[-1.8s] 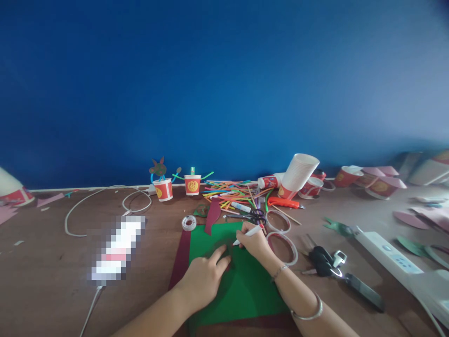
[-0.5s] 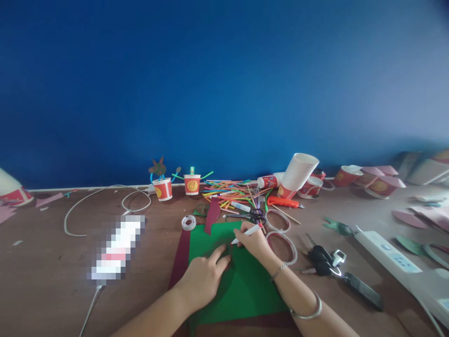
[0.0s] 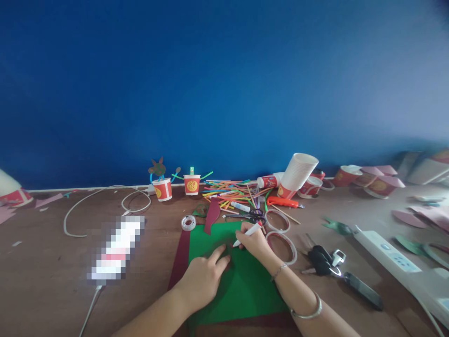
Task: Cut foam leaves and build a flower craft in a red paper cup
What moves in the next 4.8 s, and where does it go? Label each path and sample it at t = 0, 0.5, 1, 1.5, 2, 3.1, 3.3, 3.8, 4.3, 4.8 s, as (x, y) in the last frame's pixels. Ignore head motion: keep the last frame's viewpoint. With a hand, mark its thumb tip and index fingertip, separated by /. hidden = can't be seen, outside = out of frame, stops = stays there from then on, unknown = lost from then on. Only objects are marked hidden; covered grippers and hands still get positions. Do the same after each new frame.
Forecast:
white marker with red end: (247, 234) (256, 228) (251, 230) (250, 229) (247, 233) (243, 232) (242, 232) stops
left hand: (217, 271)/(231, 257) (198, 232)/(202, 224) (220, 258)/(221, 245) (218, 256)/(226, 247) (225, 267)/(233, 251) (231, 269)/(230, 255) (229, 267)/(233, 254) (234, 273)/(235, 260) stops
right hand: (237, 232)/(243, 238) (246, 217)/(239, 222) (244, 219)/(235, 225) (241, 220)/(236, 228) (235, 224)/(231, 227) (232, 227)/(234, 231) (231, 228)/(233, 233) stops

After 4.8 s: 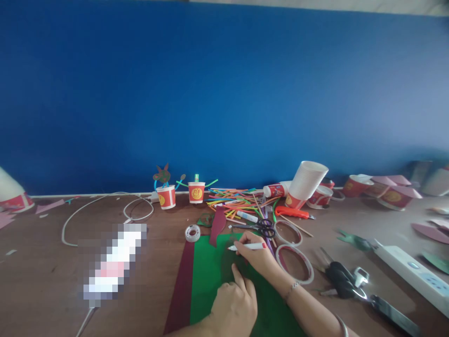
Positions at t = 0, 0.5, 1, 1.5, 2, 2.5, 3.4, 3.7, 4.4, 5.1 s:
white marker with red end: (247, 247) (249, 247) (250, 248) (249, 249) (248, 246) (256, 243) stops
right hand: (236, 244)/(240, 250) (238, 242)/(242, 248) (239, 245)/(243, 250) (238, 247)/(242, 252) (236, 241)/(241, 248) (246, 237)/(252, 247) (243, 238)/(249, 247) (246, 238)/(251, 247) (248, 241)/(254, 247) (245, 233)/(249, 244)

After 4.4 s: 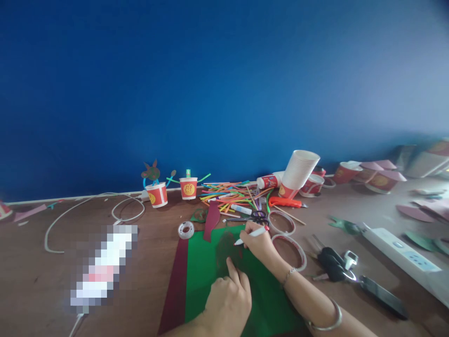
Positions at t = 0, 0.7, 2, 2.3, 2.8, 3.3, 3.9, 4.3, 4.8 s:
white marker with red end: (251, 236) (251, 234) (241, 240) (251, 230) (250, 234) (248, 235) (250, 235) stops
right hand: (243, 234)/(248, 239) (239, 226)/(244, 237) (230, 237)/(234, 244) (240, 222)/(240, 229) (237, 229)/(244, 236) (236, 231)/(243, 239) (238, 229)/(244, 237) stops

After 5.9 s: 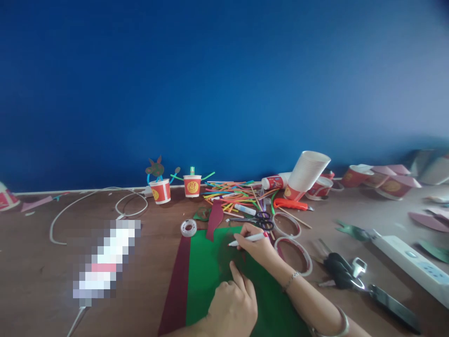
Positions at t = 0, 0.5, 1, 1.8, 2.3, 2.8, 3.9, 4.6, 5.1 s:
left hand: (240, 291)/(241, 272) (241, 292)/(241, 273) (241, 291)/(240, 273) (242, 292)/(241, 273) (233, 286)/(237, 268) (240, 289)/(243, 273) (237, 282)/(244, 262) (236, 277)/(243, 262) (236, 278)/(243, 262)
right hand: (235, 236)/(241, 241) (236, 233)/(242, 239) (235, 233)/(240, 239) (230, 240)/(237, 245) (240, 227)/(245, 236) (240, 232)/(247, 241) stops

